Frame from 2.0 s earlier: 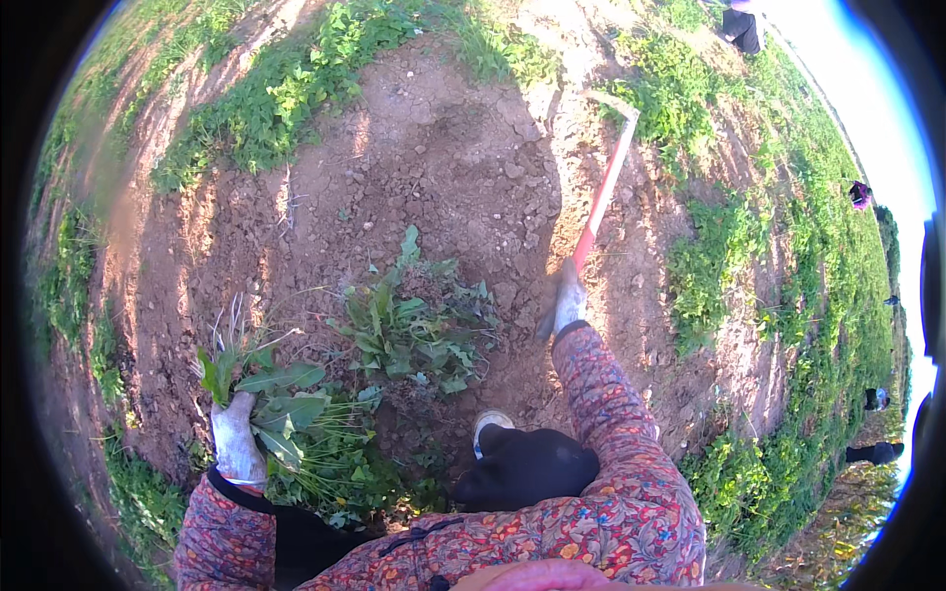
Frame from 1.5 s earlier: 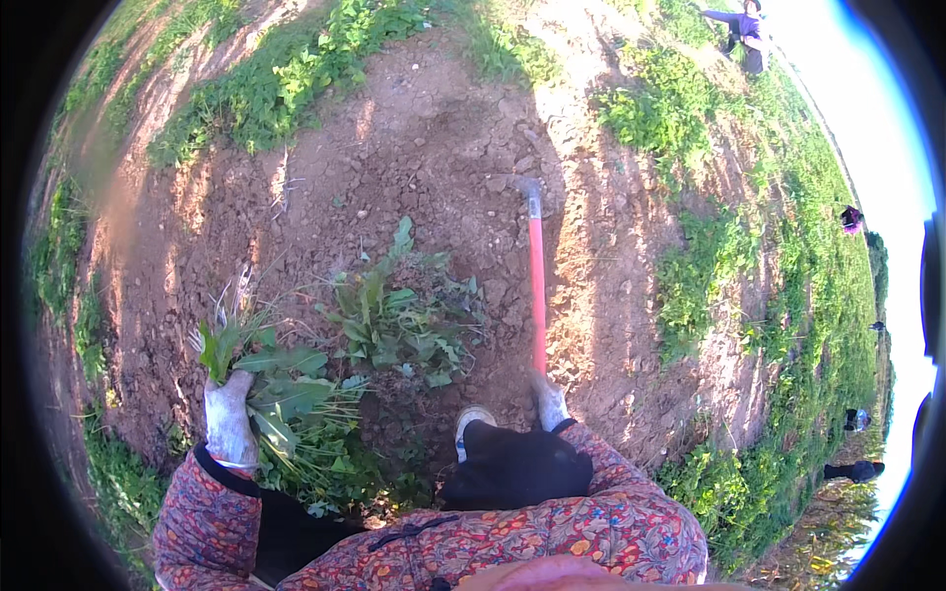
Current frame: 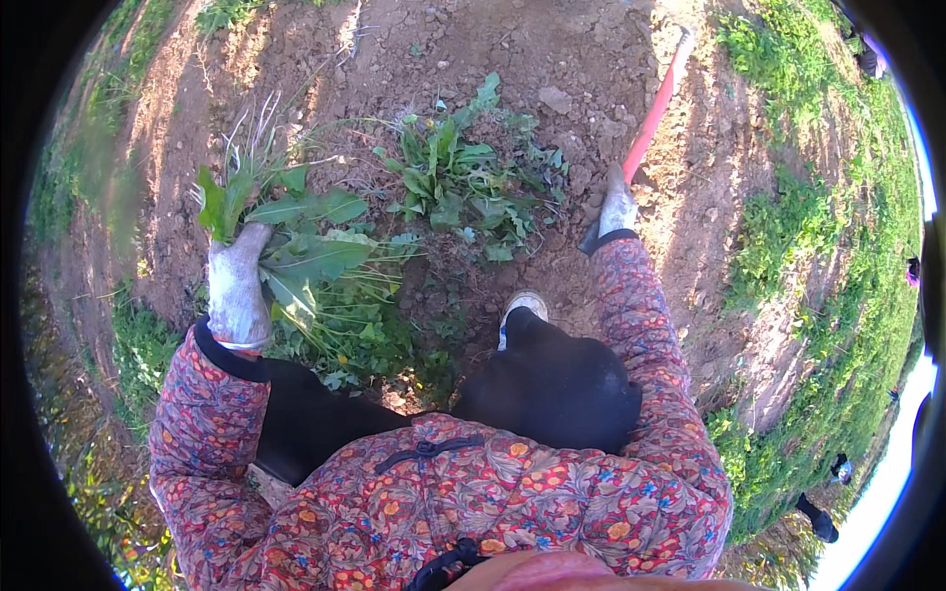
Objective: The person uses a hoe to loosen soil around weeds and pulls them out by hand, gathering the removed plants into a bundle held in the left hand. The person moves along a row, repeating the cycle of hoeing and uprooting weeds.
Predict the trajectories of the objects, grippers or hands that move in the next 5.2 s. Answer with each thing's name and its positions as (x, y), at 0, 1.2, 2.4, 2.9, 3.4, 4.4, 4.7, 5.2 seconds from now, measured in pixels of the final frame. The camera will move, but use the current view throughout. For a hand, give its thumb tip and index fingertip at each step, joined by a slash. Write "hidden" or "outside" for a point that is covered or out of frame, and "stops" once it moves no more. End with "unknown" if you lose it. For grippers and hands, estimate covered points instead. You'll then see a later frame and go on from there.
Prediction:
red-handled hoe: (653, 118) (637, 183) (114, 180) (108, 246) (109, 285) (162, 236) (186, 204) (231, 172)
large bundle of broad-leaved weeds: (269, 210) (452, 165) (452, 165) (452, 165) hidden hidden hidden hidden
left hand: (266, 226)/(261, 190) (409, 209)/(452, 144) (91, 166)/(101, 151) (71, 231)/(73, 227) (99, 280)/(104, 275) (154, 223)/(158, 227) (193, 191)/(184, 204) (253, 185)/(245, 199)
right hand: (606, 181)/(594, 204) (592, 254)/(585, 263) (172, 214)/(168, 116) (198, 77)/(206, 44) (278, 137)/(287, 129) (264, 104)/(261, 102) (280, 70)/(272, 69) (278, 75)/(288, 63)

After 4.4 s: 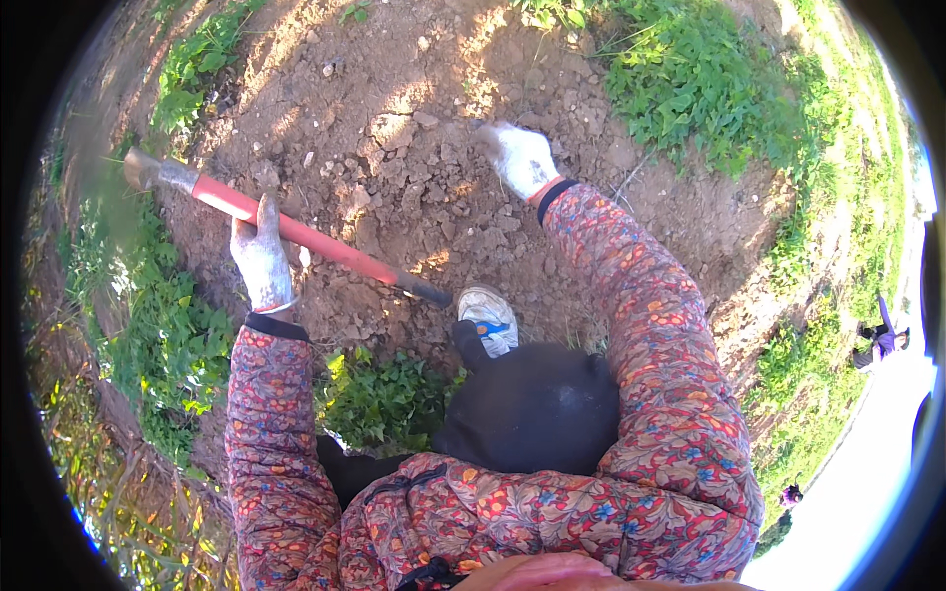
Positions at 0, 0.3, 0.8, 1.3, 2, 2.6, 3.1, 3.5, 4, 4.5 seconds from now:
red-handled hoe: (273, 223) (316, 178) (387, 169) (380, 165) (378, 159) (373, 167) stops
left hand: (269, 197)/(270, 201) (337, 175)/(311, 169) (409, 219)/(384, 213) (415, 226)/(390, 213) (416, 228)/(390, 213) (410, 230)/(383, 213) (412, 231)/(386, 213) (415, 230)/(386, 213) (410, 228)/(381, 214) (411, 220)/(384, 211)
right hand: (485, 147)/(483, 137) (524, 114)/(517, 100) (516, 112)/(534, 109) (529, 112)/(535, 111) (459, 95)/(471, 90) (560, 56)/(559, 52) (588, 66)/(594, 69) (558, 41)/(551, 35) (581, 57)/(583, 60) (501, 153)/(506, 145)

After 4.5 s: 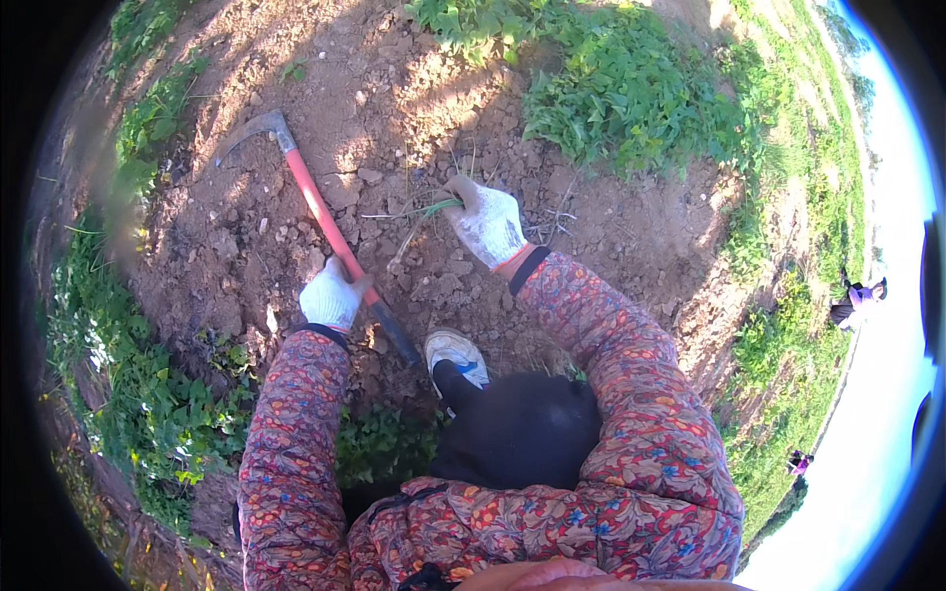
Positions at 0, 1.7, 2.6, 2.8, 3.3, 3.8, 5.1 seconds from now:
red-handled hoe: (328, 226) (335, 219) (390, 76) (418, 66) (417, 95) (418, 171) (402, 168)
small bunch of thin weeds with pale roots: (436, 208) (184, 393) (186, 380) (186, 366) (194, 356) (199, 352) (213, 367)
left hand: (368, 275)/(342, 269) (116, 328)/(128, 319) (172, 378)/(186, 376) (175, 368)/(189, 365) (179, 360)/(196, 361) (185, 349)/(200, 349) (201, 373)/(212, 374)
right hand: (445, 200)/(449, 192) (374, 310)/(388, 278) (407, 176)/(413, 188) (428, 150)/(433, 162) (436, 190)/(442, 202) (469, 273)/(474, 282) (445, 262)/(450, 274)

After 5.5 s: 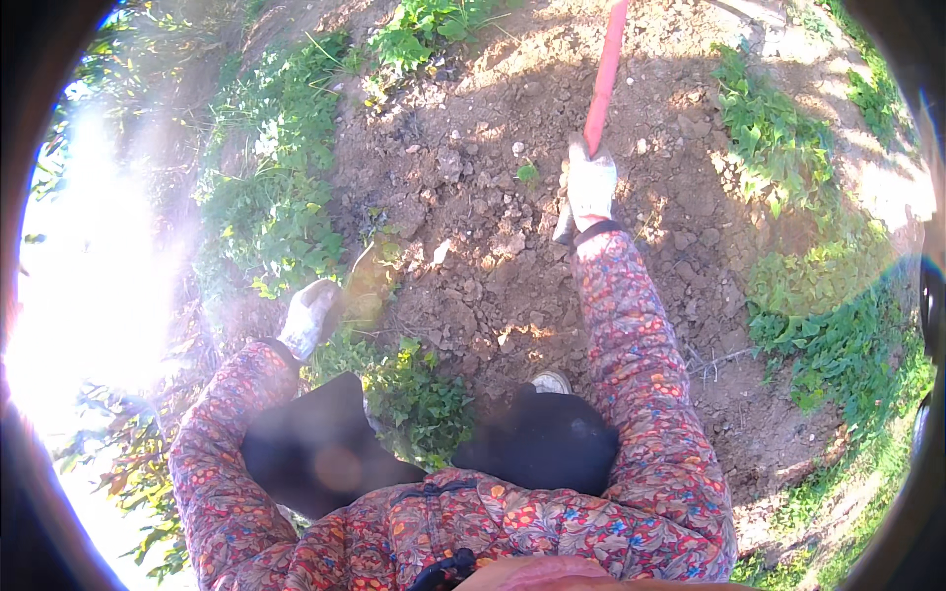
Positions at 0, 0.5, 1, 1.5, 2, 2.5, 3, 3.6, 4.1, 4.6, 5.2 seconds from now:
red-handled hoe: (606, 74) (572, 139) (638, 131) (630, 121) (635, 130) (644, 140) (652, 125) (549, 17) (381, 22) (410, 119) (497, 106)
small bunch of thin weeds with pale roots: (340, 293) (369, 267) (414, 118) (443, 132) (475, 150) (510, 170) (502, 192) (376, 151) (398, 155) (371, 77) (379, 87)
left hand: (330, 286)/(335, 300) (357, 267)/(361, 278) (417, 121)/(422, 112) (450, 46)/(452, 45) (454, 56)/(452, 58) (488, 155)/(503, 146) (479, 186)/(485, 181) (370, 155)/(366, 142) (394, 158)/(388, 144) (362, 70)/(363, 59) (368, 95)/(363, 73)
right hand: (571, 149)/(570, 164) (564, 222)/(566, 227) (614, 192)/(611, 204) (613, 194)/(612, 205) (610, 194)/(608, 207) (621, 192)/(617, 211) (628, 195)/(623, 213) (552, 147)/(565, 162) (401, 99)/(413, 116) (412, 185)/(429, 197) (469, 165)/(463, 187)

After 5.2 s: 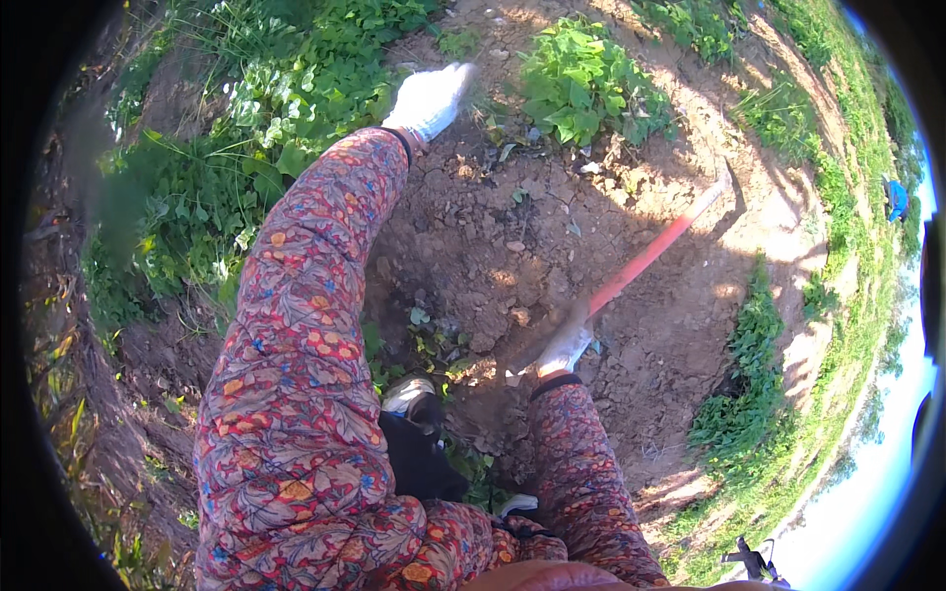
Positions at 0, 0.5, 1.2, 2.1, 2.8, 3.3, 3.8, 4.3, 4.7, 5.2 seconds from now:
red-handled hoe: (643, 260) (638, 261) (629, 262) (712, 304) (729, 262) (712, 271) (698, 265) (700, 246) (720, 260) (711, 253)
small bunch of thin weeds with pale roots: (480, 100) (457, 56) (497, 286) (528, 404) (476, 268) (459, 265) (467, 266) (457, 266) (461, 262) (466, 269)
left hand: (455, 98)/(471, 66) (455, 62)/(449, 43) (472, 285)/(496, 256) (503, 399)/(523, 383) (454, 254)/(454, 246) stops
right hand: (584, 298)/(566, 314) (591, 283)/(571, 298) (589, 278)/(566, 290) (651, 312)/(632, 320) (687, 261)/(672, 271) (674, 280)/(662, 287) (664, 278)/(650, 287) (679, 263)/(671, 273) (688, 268)/(680, 274) (680, 265)/(670, 275)

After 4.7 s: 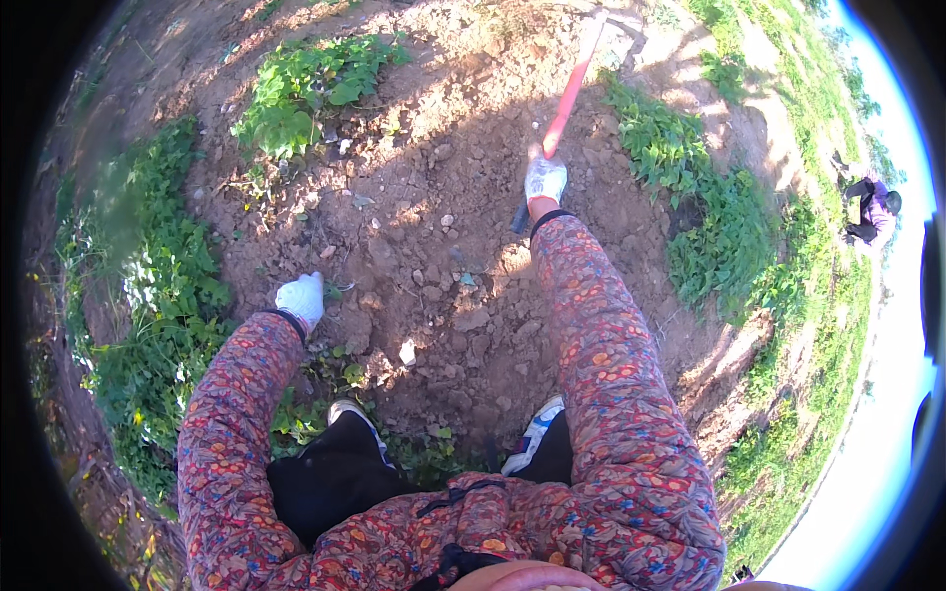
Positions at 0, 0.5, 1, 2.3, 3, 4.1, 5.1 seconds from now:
red-handled hoe: (563, 112) (551, 114) (573, 187) (717, 447) (698, 449) (683, 493) (698, 493)
small bunch of thin weeds with pale roots: (331, 291) (338, 294) (339, 290) (459, 78) (447, 314) (560, 266) (635, 482)
left hand: (317, 293)/(316, 282) (318, 292)/(317, 283) (325, 290)/(323, 281) (451, 86)/(450, 71) (443, 321)/(450, 319) (552, 283)/(564, 265) (620, 487)/(647, 483)
right hand: (535, 144)/(539, 156) (525, 148)/(532, 164) (550, 254)/(551, 263) (654, 502)/(639, 517) (629, 491)/(617, 505) (595, 522)/(589, 516) (612, 527)/(606, 517)

